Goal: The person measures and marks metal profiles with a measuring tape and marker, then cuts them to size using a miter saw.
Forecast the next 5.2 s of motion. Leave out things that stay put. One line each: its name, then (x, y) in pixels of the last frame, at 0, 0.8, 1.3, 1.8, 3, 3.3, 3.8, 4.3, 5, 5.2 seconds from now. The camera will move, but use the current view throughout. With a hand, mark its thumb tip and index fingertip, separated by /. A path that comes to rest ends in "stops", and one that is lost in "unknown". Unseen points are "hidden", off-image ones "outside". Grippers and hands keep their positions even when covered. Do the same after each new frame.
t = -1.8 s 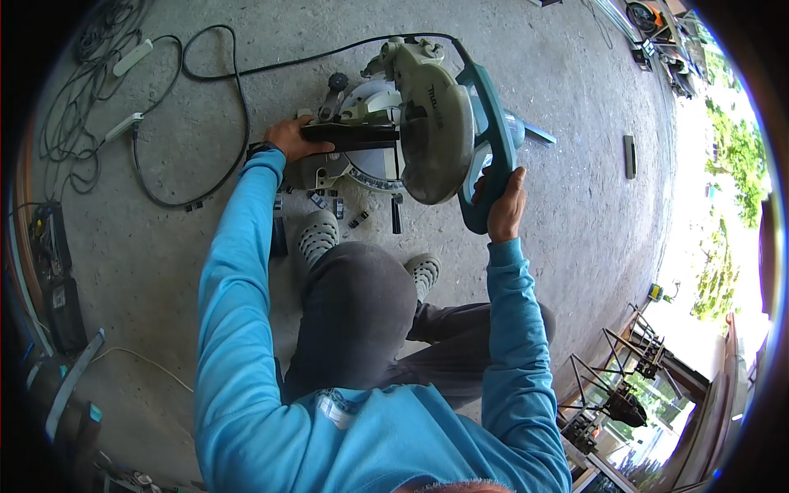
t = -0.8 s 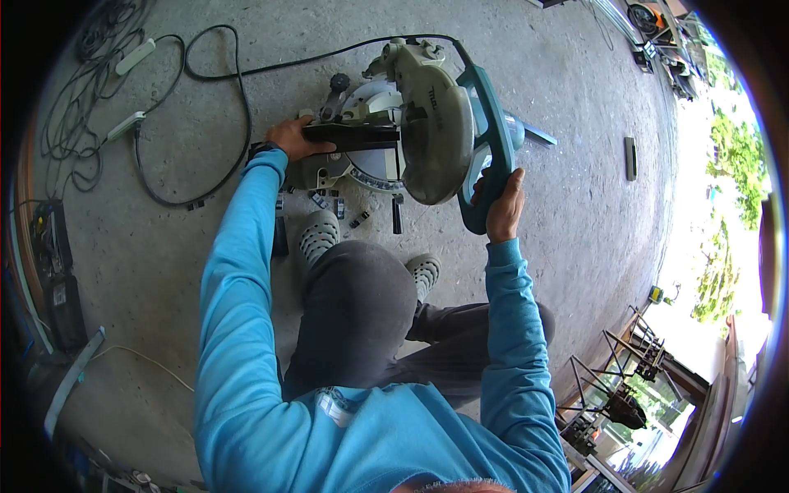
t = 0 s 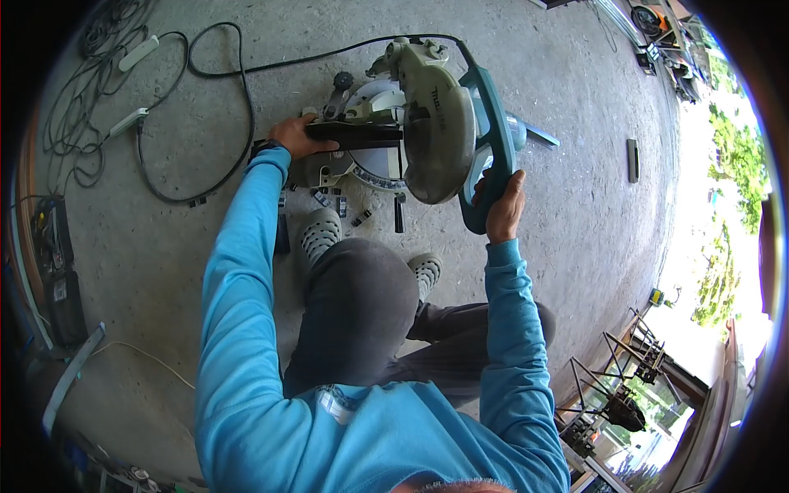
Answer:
miter saw head with teal handle: (456, 131) (455, 131) (457, 130) (477, 125) (491, 96) (491, 96) (486, 101) (462, 126) stops
long black aluminum profile with printed film: (344, 134) (345, 134) (344, 135) (309, 184) (325, 211) (321, 158) (342, 135) stops
left hand: (334, 147)/(315, 117) (333, 147)/(314, 117) (333, 148)/(315, 117) (292, 197)/(283, 185) (307, 222)/(304, 191) (315, 168)/(292, 134) (334, 145)/(308, 117) (335, 146)/(308, 118) stops
right hand: (525, 173)/(485, 175) (524, 174)/(484, 175) (524, 174)/(484, 176) (562, 135)/(533, 131) (373, 227)/(372, 196) (565, 172)/(600, 154) (574, 74)/(539, 83) (539, 157)/(494, 162) (529, 168)/(487, 172) (528, 170)/(486, 173)

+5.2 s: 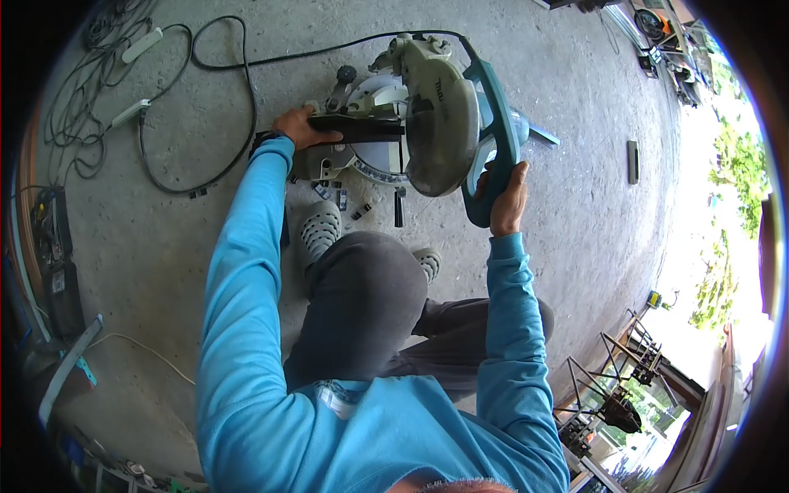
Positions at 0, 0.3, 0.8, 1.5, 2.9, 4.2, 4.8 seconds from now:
miter saw head with teal handle: (459, 122) (458, 123) (458, 123) (457, 123) (475, 123) (486, 94) (486, 94)
long black aluminum profile with printed film: (345, 128) (345, 128) (346, 128) (345, 129) (328, 154) (233, 255) (227, 244)
short black aluminum profile piece: (281, 228) (281, 228) (281, 228) (281, 228) (281, 228) (280, 236) (370, 181)
left hand: (337, 138)/(312, 116) (338, 138)/(313, 116) (338, 138)/(311, 115) (338, 138)/(311, 115) (314, 165)/(293, 141) (238, 236)/(230, 226) (240, 261)/(232, 213)
right hand: (528, 164)/(487, 167) (526, 166)/(486, 169) (525, 167)/(487, 168) (525, 168)/(487, 168) (547, 134)/(527, 131) (286, 233)/(275, 223) (372, 197)/(361, 169)

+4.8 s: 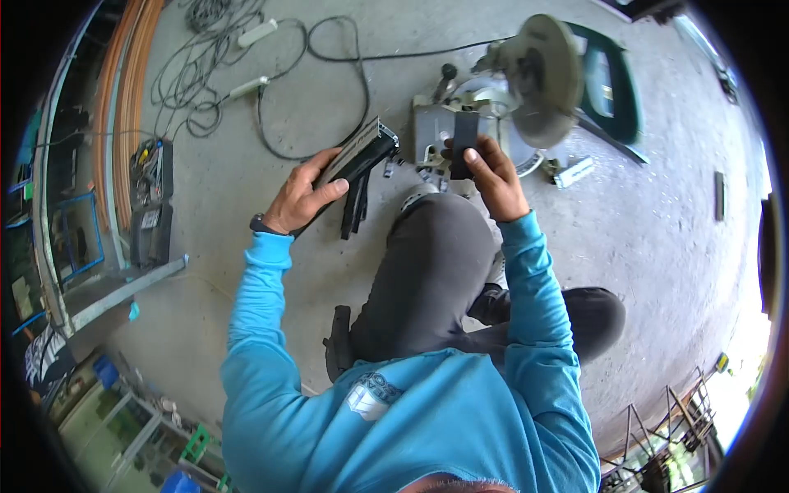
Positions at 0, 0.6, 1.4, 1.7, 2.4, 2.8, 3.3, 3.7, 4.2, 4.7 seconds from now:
long black aluminum profile with printed film: (338, 176) (445, 335) (449, 348) (466, 354) (519, 360) (541, 358) (555, 285) (581, 307) (556, 317) (557, 335)
short black aluminum profile piece: (464, 144) (551, 358) (553, 379) (558, 383) (588, 396) (599, 392) (645, 356) (661, 360) (647, 369) (628, 382)
left hand: (347, 187)/(346, 157) (444, 375)/(476, 301) (445, 351)/(498, 363) (470, 362)/(510, 368) (532, 370)/(559, 368) (559, 372)/(580, 367) (601, 332)/(617, 301) (382, 186)/(373, 185) (362, 206)/(359, 203) (428, 289)/(421, 262)
right hand: (464, 157)/(458, 137) (547, 334)/(563, 332) (543, 355)/(565, 347) (546, 362)/(570, 351) (570, 393)/(595, 354) (591, 392)/(602, 355) (647, 367)/(652, 343) (666, 371)/(670, 345) (648, 377)/(652, 351) (629, 378)/(631, 347)

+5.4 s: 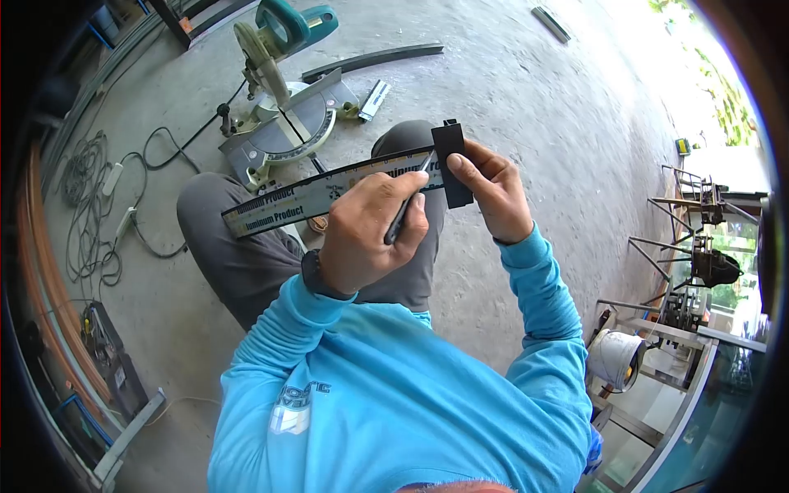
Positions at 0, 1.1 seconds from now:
left hand: (413, 199)/(420, 179) (382, 198)/(380, 152)

